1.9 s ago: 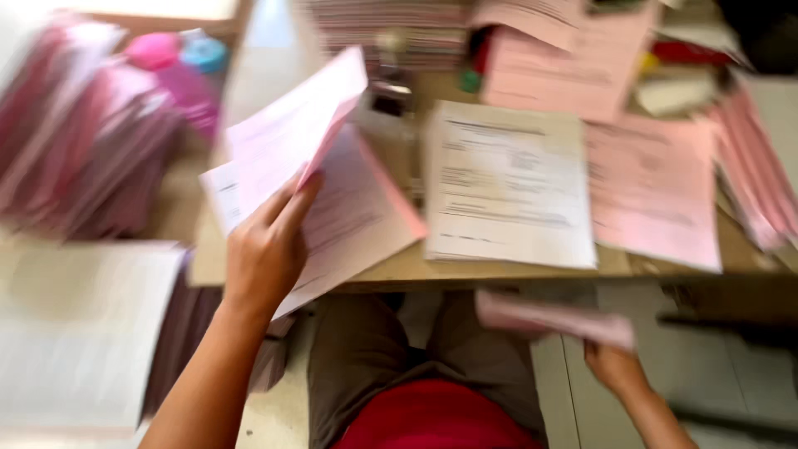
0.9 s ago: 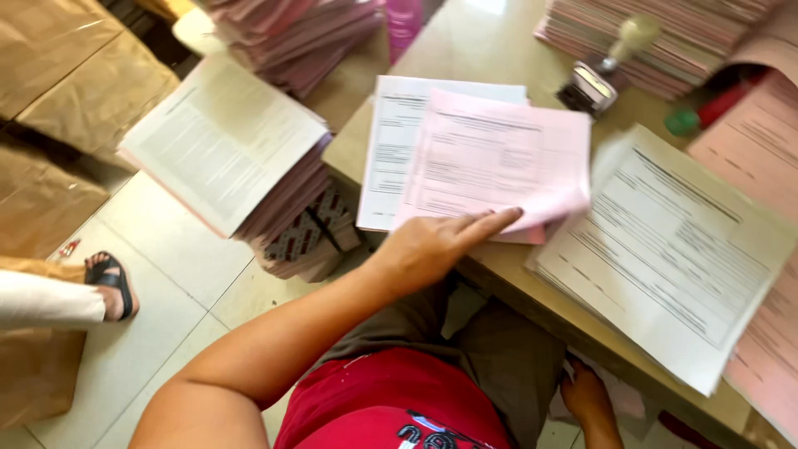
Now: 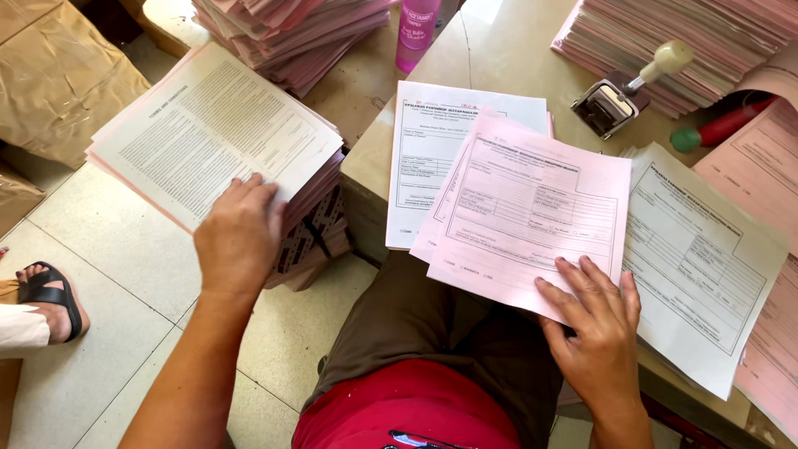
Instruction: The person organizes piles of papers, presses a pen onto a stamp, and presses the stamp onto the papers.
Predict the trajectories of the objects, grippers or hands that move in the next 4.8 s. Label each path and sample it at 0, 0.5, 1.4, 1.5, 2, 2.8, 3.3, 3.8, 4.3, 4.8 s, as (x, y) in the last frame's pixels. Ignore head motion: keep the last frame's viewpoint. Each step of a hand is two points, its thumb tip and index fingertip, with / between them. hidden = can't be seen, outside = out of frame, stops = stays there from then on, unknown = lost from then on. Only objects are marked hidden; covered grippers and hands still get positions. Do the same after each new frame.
bunch of pink forms: (530, 218) (524, 219) (517, 224) (518, 225) (520, 224) (516, 216) (568, 256) (574, 238) (574, 238) (541, 233)
single white form: (218, 135) (216, 139) (218, 141) (217, 137) (208, 139) (369, 85) (472, 201) (459, 216) (412, 201) (422, 164)
left hand: (290, 201)/(276, 180) (286, 207)/(268, 194) (252, 186)/(227, 194) (256, 183)/(228, 195) (243, 173)/(225, 190) (345, 151)/(415, 129) (434, 288)/(406, 220) (440, 306)/(411, 235) (419, 288)/(411, 243) (480, 240)/(484, 233)
right hand: (539, 313)/(539, 284) (534, 311)/(539, 286) (617, 318)/(605, 300) (622, 309)/(607, 299) (625, 311)/(612, 304) (570, 307)/(561, 302) (593, 330)/(584, 320) outside (566, 340)/(568, 327) (587, 316)/(571, 296)

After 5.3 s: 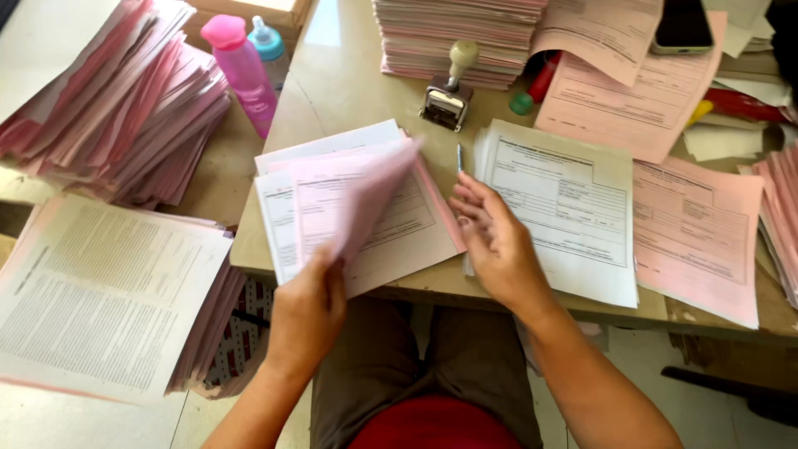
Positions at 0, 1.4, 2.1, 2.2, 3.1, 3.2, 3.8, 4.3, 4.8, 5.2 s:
bunch of pink forms: (362, 206) (356, 234) (356, 234) (356, 234) (356, 234) (356, 234) (356, 234) (356, 234) (352, 212) (357, 216)
sheaf of pink and white forms: hidden (361, 107) (354, 134) (354, 119) (315, 123) (379, 107) (248, 132) (91, 297) (84, 288) (84, 288)
left hand: (340, 273)/(355, 241) (232, 100)/(227, 69) (293, 162)/(284, 151) (284, 154)/(280, 147) (119, 129)/(161, 86) (221, 134)/(132, 77) (146, 259)/(119, 239) (71, 358)/(36, 362) (213, 335)/(122, 285) (223, 309)/(159, 243)
right hand: (461, 223)/(460, 179) (449, 118)/(442, 92) (380, 152)/(396, 127) (382, 141)/(397, 117) (386, 155)/(367, 121) (384, 139)/(386, 126) (374, 212)/(373, 182) (337, 264)/(325, 227) (349, 312)/(330, 246) (374, 284)/(354, 273)

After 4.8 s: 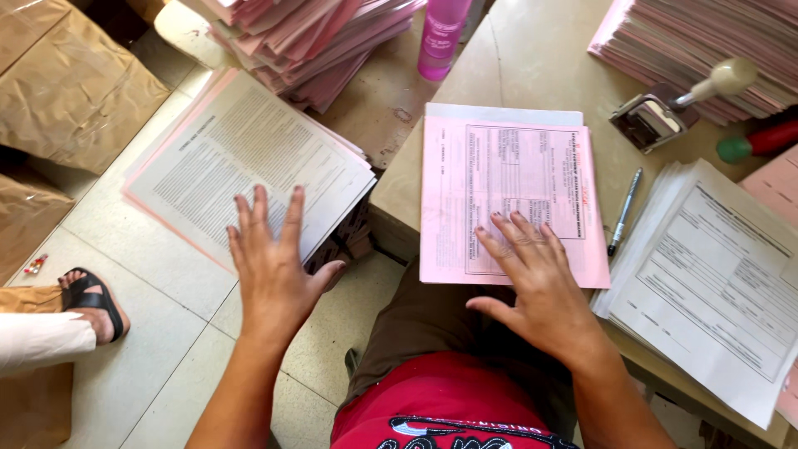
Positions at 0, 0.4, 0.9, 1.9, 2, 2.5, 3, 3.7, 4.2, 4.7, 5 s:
bunch of pink forms: (514, 202) (513, 207) (516, 198) (521, 200) (521, 199) (521, 199) (525, 202) (519, 196) (504, 164) (584, 234) (591, 254)
a few pink form sheets: hidden hidden hidden hidden hidden hidden hidden hidden hidden (586, 248) (593, 268)
left hand: (338, 260)/(287, 186) (359, 244)/(333, 162) (458, 248)/(476, 247) (461, 243)/(481, 239) (473, 259)/(485, 240) (477, 260)/(470, 263) (477, 254)/(471, 257) (490, 283)/(497, 243) (466, 230)/(486, 209) (550, 309)/(553, 256) (509, 199)/(501, 208)
right hand: (473, 299)/(483, 230) (508, 284)/(492, 264) (513, 285)/(512, 246) (632, 216)/(652, 180) (634, 212)/(653, 180) (659, 208)/(647, 187) (682, 220)/(657, 193) (611, 233)/(645, 185) (692, 240)/(714, 201) (620, 273)/(612, 280) (650, 289)/(647, 268)

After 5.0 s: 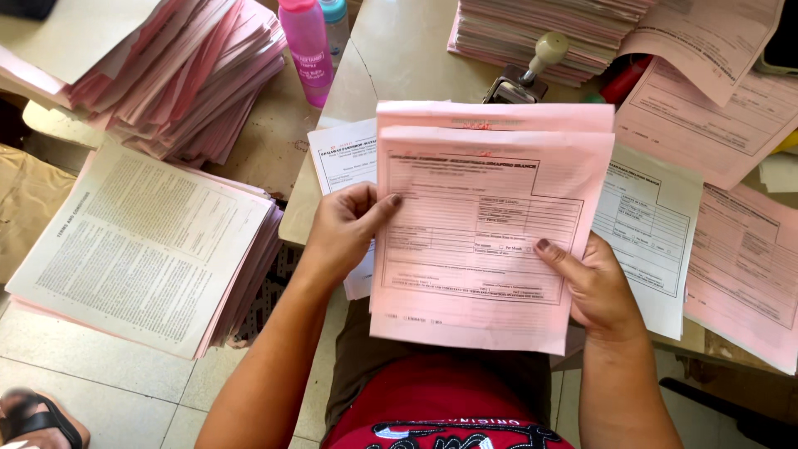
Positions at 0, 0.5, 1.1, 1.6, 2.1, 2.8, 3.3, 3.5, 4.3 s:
bunch of pink forms: (489, 227) (487, 234) (499, 237) (501, 235) (501, 231) (507, 236) (502, 238) (504, 238) (460, 234)
a few pink form sheets: (489, 239) (498, 244) (517, 244) (531, 239) (531, 235) (550, 240) (546, 242) (534, 239) (637, 211)
left hand: (395, 198)/(392, 209) (402, 193)/(407, 205) (395, 185)/(400, 202) (410, 197)/(378, 215) (414, 206)/(388, 198) (402, 201)/(382, 188) (388, 196)/(381, 161) (387, 197)/(398, 180) (406, 208)/(395, 172)
right hand: (544, 244)/(539, 226) (549, 240)/(553, 222) (566, 245)/(570, 223) (576, 248)/(577, 225) (574, 251)/(575, 229) (593, 258)/(597, 232) (593, 260)/(589, 244) (574, 258)/(569, 238) (674, 245)/(694, 215)

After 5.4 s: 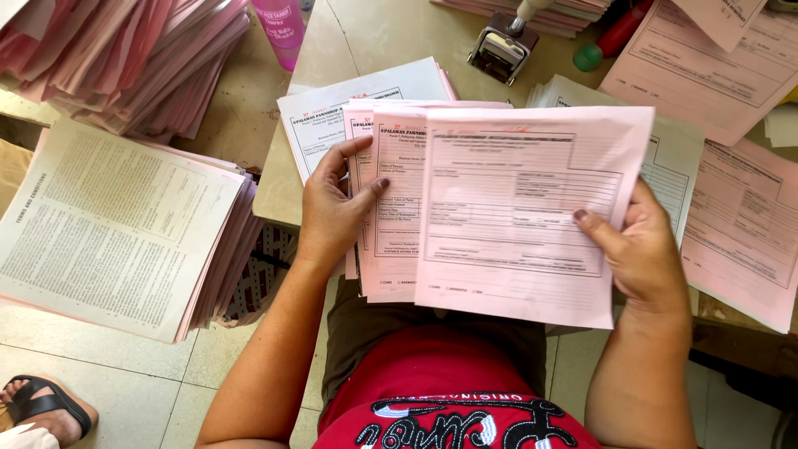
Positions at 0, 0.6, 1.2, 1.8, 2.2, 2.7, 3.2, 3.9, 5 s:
bunch of pink forms: (418, 206) (456, 206) (457, 205) (451, 202) (439, 193) (447, 205) (447, 208) (447, 214) (451, 214)
a few pink form sheets: (526, 215) (472, 212) (471, 209) (469, 213) (650, 137) (667, 136) (616, 139) (671, 133) (684, 137)
left hand: (386, 180)/(372, 141) (384, 181)/(359, 127) (389, 181)/(365, 135) (361, 158)/(356, 131) (363, 166)/(357, 132) (380, 180)/(338, 118) (382, 189)/(340, 118) (458, 347)/(475, 249) (402, 227)/(386, 237)
right hand: (578, 215)/(591, 175) (540, 207)/(641, 136) (494, 315)/(494, 235) (560, 267)/(530, 237) (664, 225)/(660, 212) (691, 244)/(710, 211) (673, 247)/(681, 220) (707, 245)/(731, 223) (722, 249)/(743, 215)

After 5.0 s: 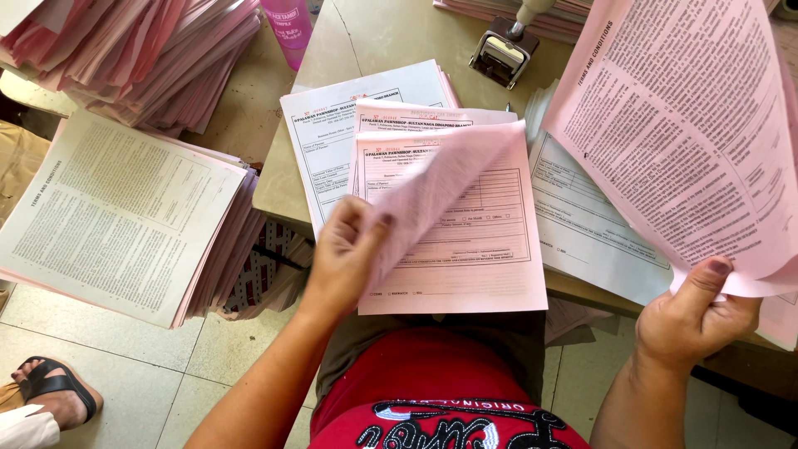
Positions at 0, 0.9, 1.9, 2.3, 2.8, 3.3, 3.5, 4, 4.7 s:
bunch of pink forms: (449, 215) (436, 210) (434, 210) (444, 207) (435, 180) (608, 187) (576, 173) (683, 216) (683, 216)
a few pink form sheets: (686, 143) (661, 140) (667, 138) (681, 141) (696, 147) outside (674, 172) (566, 198) (574, 194)
left hand: (401, 225)/(384, 235) (271, 205)/(268, 191) (437, 282)/(447, 276) (445, 276)/(454, 274) (420, 259)/(441, 245) (590, 246)/(595, 251) (586, 279)/(596, 267) (478, 304)/(490, 277) (482, 279)/(509, 244)
right hand: (723, 258)/(746, 225) (720, 254)/(691, 264) (714, 260)/(704, 256) (724, 263)/(764, 231) (733, 279)/(752, 250) outside (716, 348)/(751, 268) (577, 309)/(582, 260) (576, 318)/(593, 265)

